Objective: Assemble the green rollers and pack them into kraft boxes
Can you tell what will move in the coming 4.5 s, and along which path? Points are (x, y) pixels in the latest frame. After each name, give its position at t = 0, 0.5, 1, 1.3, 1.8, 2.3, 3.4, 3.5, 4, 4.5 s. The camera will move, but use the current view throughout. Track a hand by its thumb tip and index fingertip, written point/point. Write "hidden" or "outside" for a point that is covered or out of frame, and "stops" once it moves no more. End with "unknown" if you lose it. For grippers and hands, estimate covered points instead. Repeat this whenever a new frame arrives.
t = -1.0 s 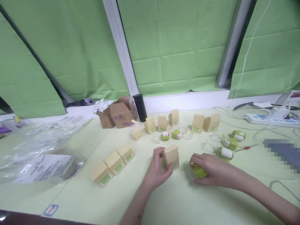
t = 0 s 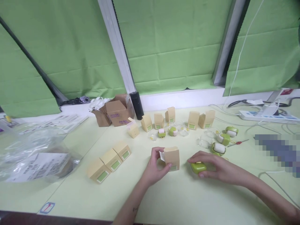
kraft box with green label: (172, 159) (172, 159) (183, 170) (187, 169) (184, 167) (184, 166) (141, 141) stops
kraft box with green label: (133, 129) (133, 129) (133, 129) (133, 129) (133, 129) (133, 129) (130, 129) (131, 128) (176, 148) (180, 165)
green roller: (199, 167) (197, 167) (179, 149) (183, 157) hidden hidden hidden hidden hidden hidden
clear plastic roller cover: (196, 173) (196, 174) (175, 158) hidden hidden hidden hidden hidden hidden hidden
left hand: (169, 164)/(163, 153) (169, 165)/(164, 153) (181, 178)/(171, 159) (181, 177)/(175, 159) (182, 178)/(183, 163) (181, 178)/(172, 158) (135, 127)/(130, 122) (135, 126)/(128, 121) (169, 154)/(166, 136) (180, 180)/(176, 154)
right hand: (199, 177)/(189, 165) (198, 178)/(189, 164) (181, 154)/(180, 142) (184, 165)/(178, 155) (185, 159)/(184, 160) (183, 156)/(176, 156) (191, 146)/(186, 143) (196, 141)/(190, 139) (198, 134)/(194, 133) (185, 138)/(181, 135)

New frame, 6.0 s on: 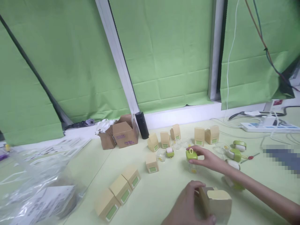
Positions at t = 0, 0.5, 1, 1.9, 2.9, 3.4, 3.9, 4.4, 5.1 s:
kraft box with green label: (216, 205) (216, 205) (212, 197) (210, 198) (212, 189) (211, 189) (211, 192) (169, 178) (155, 175)
green roller: (192, 155) (194, 161) (209, 179) (208, 183) hidden hidden hidden hidden hidden
green roller: (236, 183) (236, 183) (236, 183) (236, 183) (236, 183) (236, 183) (236, 183) (236, 183) (246, 174)
clear plastic roller cover: (193, 167) (194, 168) (204, 185) (204, 191) hidden hidden hidden hidden hidden
left hand: outside/(203, 187) outside/(204, 189) (210, 214)/(198, 186) (211, 215)/(197, 187) (212, 212)/(201, 179) (213, 211)/(202, 184) (212, 212)/(199, 180) (163, 185)/(166, 174) (227, 169)/(214, 155)
right hand: (190, 161)/(187, 151) (192, 164)/(191, 158) (213, 183)/(202, 171) (212, 185)/(202, 174) (220, 192)/(210, 172) (210, 180)/(202, 174) (206, 178)/(200, 178) (233, 176)/(226, 166) (246, 181)/(242, 166)

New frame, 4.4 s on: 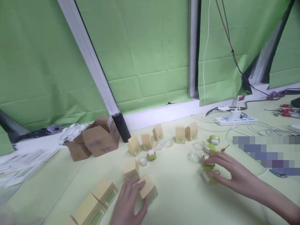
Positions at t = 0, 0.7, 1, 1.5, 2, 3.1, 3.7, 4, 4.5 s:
kraft box with green label: (148, 189) (133, 187) stops
kraft box with green label: (134, 146) (134, 146) (134, 146) (134, 146) (134, 144) (190, 185) (193, 185) (193, 184) (190, 184)
green roller: (211, 176) (219, 171) (205, 169) (186, 186) (186, 186) (191, 172) hidden hidden hidden
clear plastic roller cover: (195, 157) (196, 158) (186, 180) (180, 189) hidden hidden hidden hidden hidden
left hand: (142, 198)/(145, 185) (204, 167)/(193, 154) (190, 193)/(184, 168) (188, 208)/(178, 174) (145, 150)/(140, 139) (188, 200)/(179, 178) (190, 202)/(190, 181) (190, 201)/(187, 184) (189, 201)/(180, 176)
right hand: (209, 176)/(203, 166) (220, 177)/(216, 162) (205, 169)/(197, 161) (188, 198)/(178, 182) (186, 195)/(178, 181) (195, 187)/(183, 166) (192, 172)/(186, 167) (193, 173)/(189, 179) (186, 174)/(182, 175)

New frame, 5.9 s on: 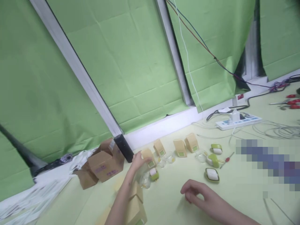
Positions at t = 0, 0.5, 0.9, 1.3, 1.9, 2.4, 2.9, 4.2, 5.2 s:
kraft box with green label: (162, 179) (188, 211) (192, 215) (191, 214) (191, 216) (195, 221) (195, 220) outside (190, 222)
green roller: (212, 175) (213, 174) (207, 151) (208, 160) (195, 173) (191, 169) (189, 175) (190, 210) hidden
clear plastic roller cover: (201, 157) (201, 157) (201, 157) (201, 157) (201, 157) (201, 157) (193, 179) hidden hidden
right hand: (186, 193)/(183, 195) (218, 180)/(206, 173) (203, 149)/(201, 149) (198, 157)/(201, 158) (197, 182)/(195, 172) (189, 175)/(187, 163) (191, 183)/(185, 172) outside/(183, 203) (185, 203)/(182, 201)

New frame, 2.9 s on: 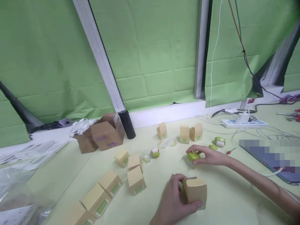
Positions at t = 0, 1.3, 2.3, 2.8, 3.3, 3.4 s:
green roller: (193, 157) (196, 184) hidden hidden hidden hidden
left hand: (197, 208)/(186, 183) (194, 203)/(183, 180) (202, 209)/(184, 184) (203, 211)/(183, 178) (203, 213)/(189, 175) (198, 208)/(189, 173)
right hand: (194, 164)/(188, 154) (197, 199)/(187, 177) (190, 177)/(184, 176) (190, 179)/(186, 182) (188, 178)/(183, 170) (191, 173)/(185, 167)

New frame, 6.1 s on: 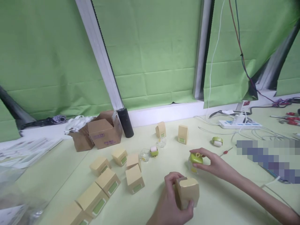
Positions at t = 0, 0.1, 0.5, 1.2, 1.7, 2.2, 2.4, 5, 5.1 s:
kraft box with green label: (188, 193) (188, 192) (188, 193) (192, 194) (194, 194) (196, 193) (196, 192) hidden hidden
kraft box with green label: (183, 134) (183, 134) (183, 134) (183, 134) (183, 134) (183, 134) (183, 134) (189, 188) (188, 188)
green roller: (196, 159) (195, 162) (195, 161) (195, 163) (196, 176) hidden hidden hidden hidden
clear plastic roller cover: (193, 167) (193, 168) (193, 168) (192, 169) (192, 185) hidden hidden hidden hidden
left hand: (188, 205)/(179, 179) (188, 206)/(179, 180) (189, 208)/(180, 180) (192, 210)/(182, 182) (197, 211)/(180, 181) (199, 214)/(192, 189) (200, 214)/(191, 187) (195, 208)/(178, 180) (196, 209)/(179, 181)
right hand: (195, 164)/(190, 153) (193, 167)/(189, 157) (192, 167)/(188, 157) (193, 168)/(190, 153) (199, 191)/(187, 172) (199, 186)/(189, 172) (194, 186)/(190, 179) (172, 143)/(168, 137) (161, 142)/(161, 136)

